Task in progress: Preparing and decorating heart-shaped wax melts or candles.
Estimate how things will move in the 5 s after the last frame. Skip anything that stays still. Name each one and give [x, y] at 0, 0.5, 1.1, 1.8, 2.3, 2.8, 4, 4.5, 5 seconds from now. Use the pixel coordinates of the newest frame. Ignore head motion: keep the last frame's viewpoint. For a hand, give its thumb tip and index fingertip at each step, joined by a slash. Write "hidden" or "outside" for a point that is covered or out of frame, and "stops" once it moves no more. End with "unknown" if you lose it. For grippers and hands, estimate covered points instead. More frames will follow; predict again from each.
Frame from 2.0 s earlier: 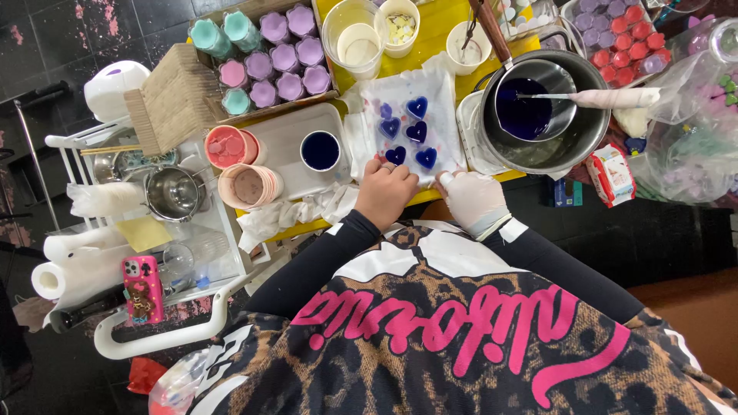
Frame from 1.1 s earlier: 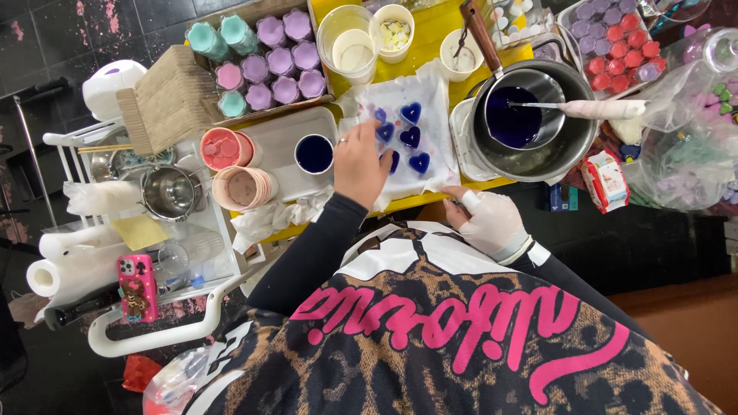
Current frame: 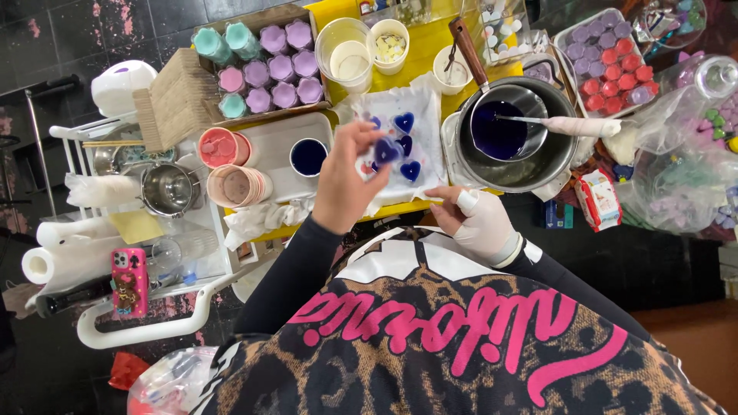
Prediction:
blue wax heart in a translucent mold: [386, 151] [395, 195] [426, 178] [422, 205] [421, 205] [425, 203] [416, 191] [389, 183] [397, 183]
long metal spoon with a white wrapped handle: [557, 123] [557, 123] [557, 123] [557, 123] [557, 123] [557, 123] [557, 123] [500, 130] [506, 136]
left hand: [390, 167]/[371, 129] [394, 215]/[376, 165] [427, 205]/[391, 147] [415, 219]/[401, 157] [410, 210]/[390, 196] [429, 217]/[372, 168] [419, 216]/[411, 158] [374, 201]/[404, 167] [402, 211]/[400, 164]
right hand: [434, 211]/[429, 195] [417, 226]/[409, 166] [442, 186]/[423, 143] [436, 227]/[451, 179] [448, 261]/[446, 190] [477, 237]/[462, 154] [535, 160]/[554, 112] [524, 134]/[534, 117] [520, 137]/[535, 129]

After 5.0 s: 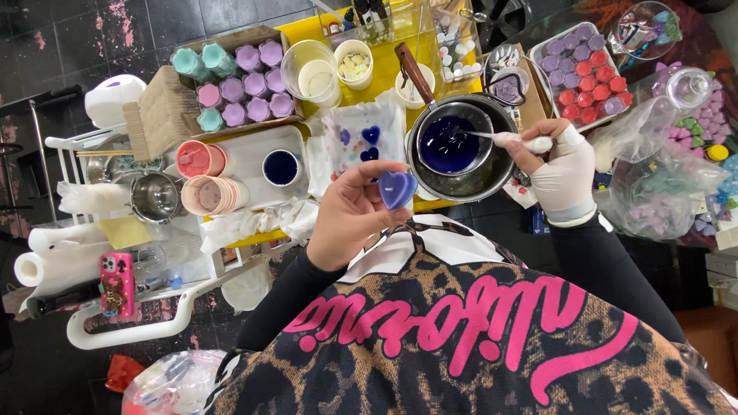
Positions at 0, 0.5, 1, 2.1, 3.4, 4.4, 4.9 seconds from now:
blue wax heart in a translucent mold: [395, 188] [401, 192] [408, 188] [404, 180] [443, 163] stops
long metal spoon with a white wrapped handle: [500, 138] [514, 136] [510, 141] [498, 137] [546, 146] [539, 157] [568, 143]
left hand: [401, 215]/[399, 169] [410, 207]/[399, 173] [419, 210]/[405, 171] [410, 199]/[391, 167] [453, 185]/[433, 152] stops
right hand: [513, 144]/[527, 136] [539, 141]/[545, 133] [528, 131]/[549, 130] [521, 124]/[524, 122] [597, 133]/[598, 136] [581, 154]/[586, 152] [622, 137]/[629, 139]

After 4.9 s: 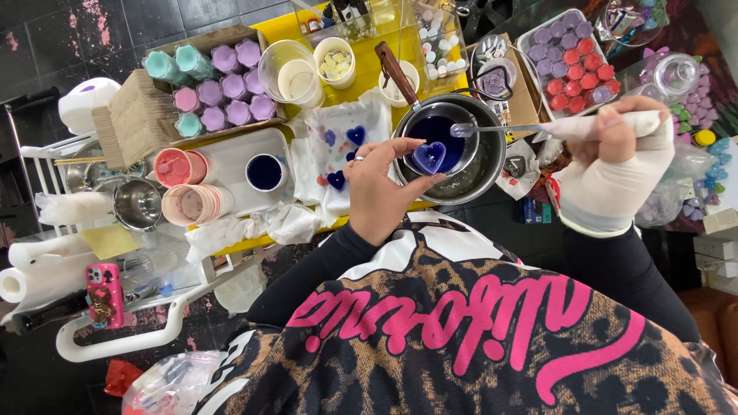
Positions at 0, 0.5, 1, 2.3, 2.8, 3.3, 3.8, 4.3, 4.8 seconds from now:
long metal spoon with a white wrapped handle: [556, 128] [538, 133] [491, 135] [515, 141] [514, 160] [548, 130] [508, 133] [498, 133] [506, 129]
right hand: [611, 119]/[619, 120] [578, 123]/[581, 126] [516, 125]/[520, 120] [559, 129]/[560, 131] [546, 161]/[558, 159] [608, 116]/[608, 122] [534, 128]/[542, 127] [522, 124]/[527, 121] [543, 117]/[549, 115]

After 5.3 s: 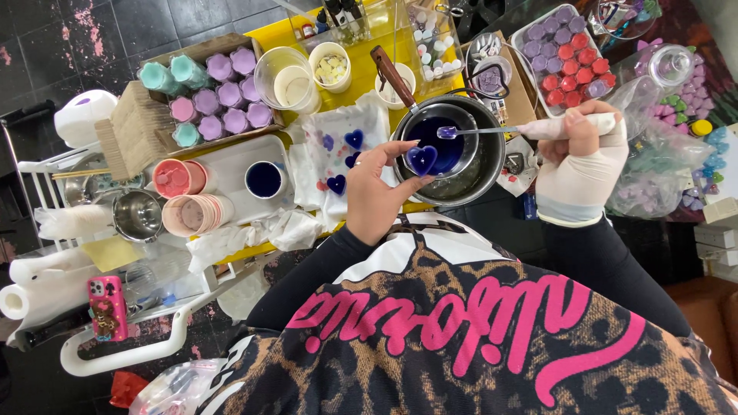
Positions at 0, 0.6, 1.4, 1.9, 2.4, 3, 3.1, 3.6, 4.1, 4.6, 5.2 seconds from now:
long metal spoon with a white wrapped handle: [527, 129] [506, 146] [516, 155] [509, 156] [505, 158] [507, 157] [510, 156] [507, 157] [518, 158] [514, 163] [509, 167]
left hand: [429, 181]/[411, 146] [434, 185]/[402, 130] stops
right hand: [577, 113]/[581, 111] [550, 136]/[554, 136] [560, 155]/[567, 159] [549, 153]/[556, 150] [542, 157]/[550, 154] [545, 158]/[553, 154] [546, 156]/[556, 152] [544, 157]/[555, 148] [557, 155]/[571, 148] [550, 166]/[565, 166] [536, 167]/[551, 170]

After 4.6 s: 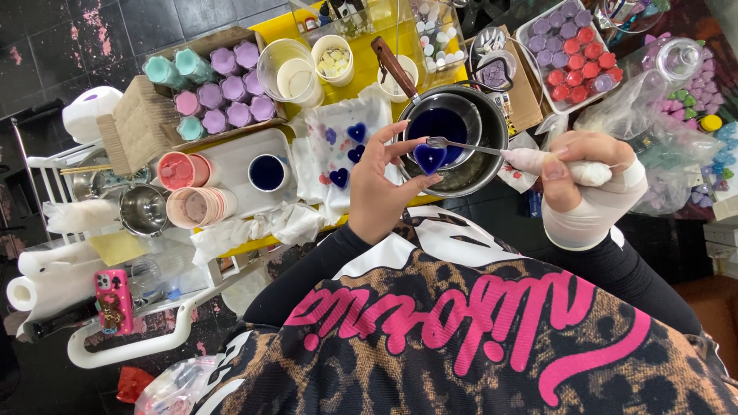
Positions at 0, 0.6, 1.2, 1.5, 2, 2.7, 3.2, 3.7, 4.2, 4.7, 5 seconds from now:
blue wax heart in a translucent mold: [429, 157] [430, 157] [430, 157] [431, 157] [429, 156] [429, 158] [427, 159] [427, 159] [428, 159] [422, 164] [406, 167]
long metal spoon with a white wrapped handle: [517, 157] [511, 161] [522, 161] [529, 160] [539, 161] [523, 163] [523, 168] [526, 172] [524, 185] [546, 144] [509, 120]
left hand: [436, 180]/[404, 124] [437, 180]/[403, 123] [437, 179]/[402, 124] [436, 180]/[403, 125] [436, 179]/[402, 126] [436, 180]/[402, 126] [434, 181]/[401, 128] [436, 183]/[401, 128] [436, 183]/[402, 130] [431, 186]/[397, 134] [414, 188]/[376, 140]
right hand: [554, 160]/[569, 160] [539, 161]/[554, 163] [551, 164]/[571, 159] [559, 164]/[579, 158] [573, 164]/[595, 158] [551, 165]/[574, 161] [553, 170]/[573, 168] [557, 174]/[578, 172] [564, 181]/[581, 176] [602, 132]/[610, 132] [547, 118]/[554, 114]

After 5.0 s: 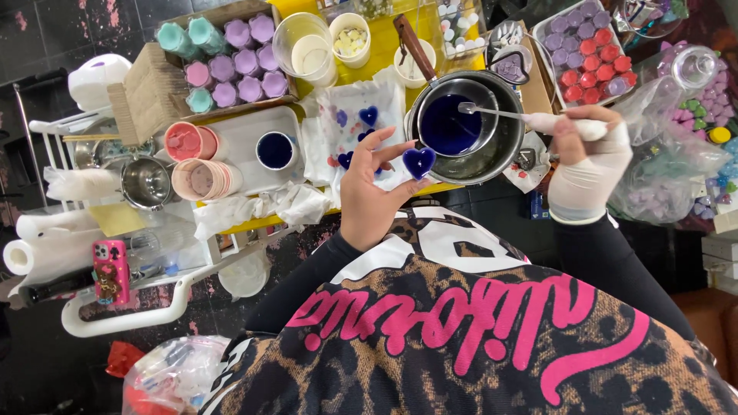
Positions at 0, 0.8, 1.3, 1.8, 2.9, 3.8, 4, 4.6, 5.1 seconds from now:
blue wax heart in a translucent mold: [419, 161] [381, 154] [379, 151] [379, 150] [379, 140] [394, 123] stops
long metal spoon with a white wrapped handle: [533, 119] [478, 127] [472, 129] [485, 106] stops
left hand: [425, 183]/[390, 131] [395, 172]/[350, 130] [396, 167]/[346, 131] [398, 165]/[346, 131] [393, 153]/[349, 122] [384, 179]/[366, 144] stops
right hand: [564, 120]/[572, 117] [498, 156]/[493, 143] [504, 166]/[497, 140] [481, 157]/[492, 103] [376, 158]/[372, 108] [388, 144]/[391, 96] stops

